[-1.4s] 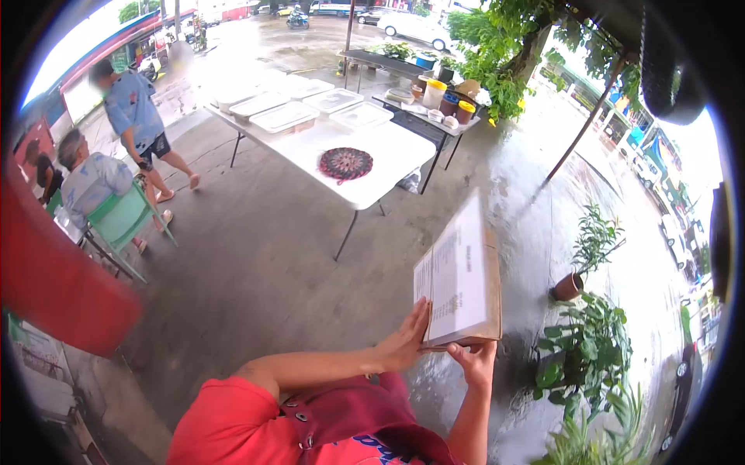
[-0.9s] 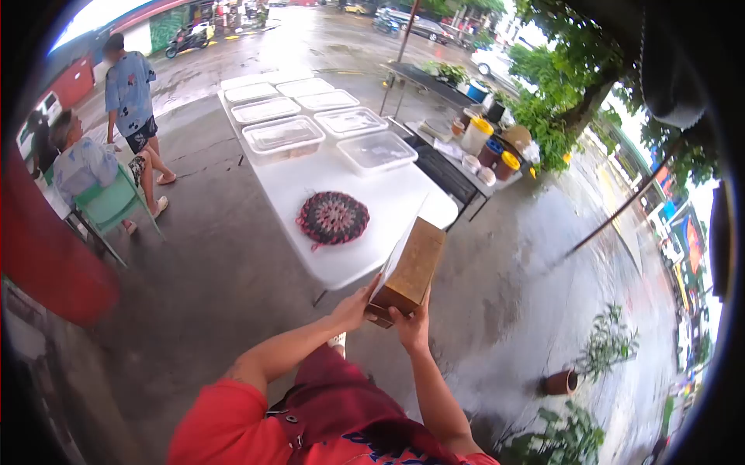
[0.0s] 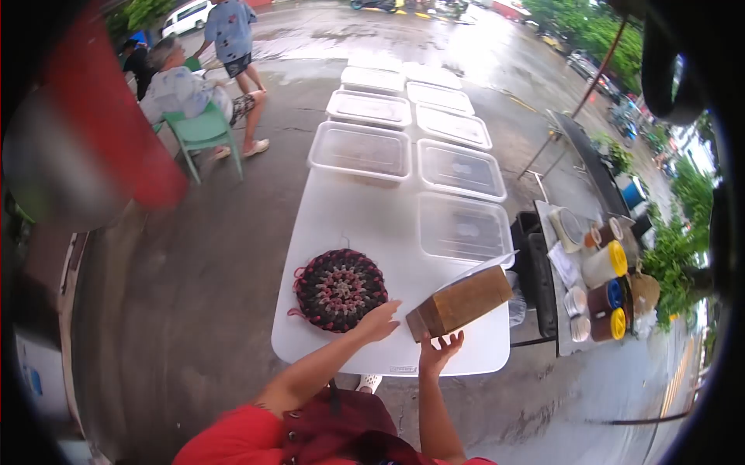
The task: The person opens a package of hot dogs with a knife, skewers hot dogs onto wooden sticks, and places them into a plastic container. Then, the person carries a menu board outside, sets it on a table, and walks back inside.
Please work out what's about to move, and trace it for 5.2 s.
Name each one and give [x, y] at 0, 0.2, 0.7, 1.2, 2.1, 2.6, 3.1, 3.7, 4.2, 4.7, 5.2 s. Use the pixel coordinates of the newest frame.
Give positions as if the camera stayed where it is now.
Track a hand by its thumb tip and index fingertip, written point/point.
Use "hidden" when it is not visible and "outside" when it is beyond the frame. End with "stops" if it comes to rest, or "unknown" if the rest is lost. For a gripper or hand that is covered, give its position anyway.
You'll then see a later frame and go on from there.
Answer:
left hand: [397, 323]/[399, 302] [314, 367]/[314, 354] [200, 420]/[224, 413] [126, 383]/[127, 381] [68, 384]/[69, 386] [47, 364]/[48, 365] [30, 336]/[31, 337] [25, 328]/[26, 331] unknown
right hand: [425, 336]/[462, 332] [394, 380]/[410, 366] [266, 407]/[275, 401] [199, 365]/[204, 363] [70, 331]/[71, 328] [51, 315]/[52, 314] [31, 299]/[32, 297] [25, 289]/[26, 289] [21, 280]/[22, 280] unknown

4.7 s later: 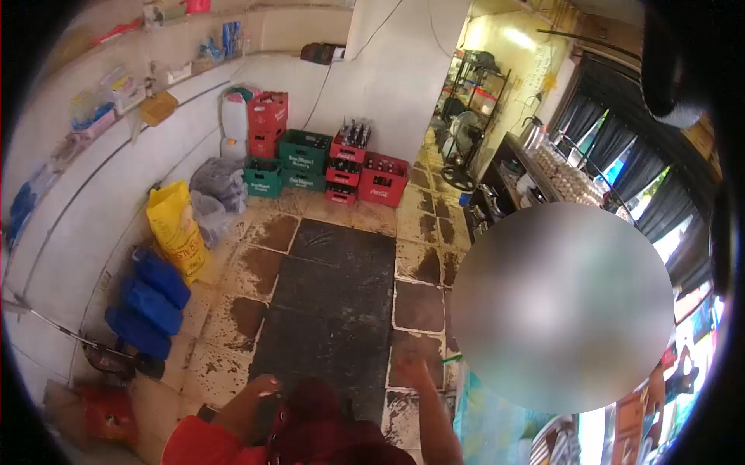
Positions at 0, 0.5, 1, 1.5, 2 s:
left hand: [280, 390]/[275, 389] [371, 247]/[367, 249] [419, 192]/[415, 194] [433, 166]/[430, 167] [447, 126]/[444, 128]
right hand: [397, 359]/[399, 368] [452, 311]/[452, 317] [481, 220]/[482, 224] [480, 165]/[480, 166] [460, 115]/[459, 116]

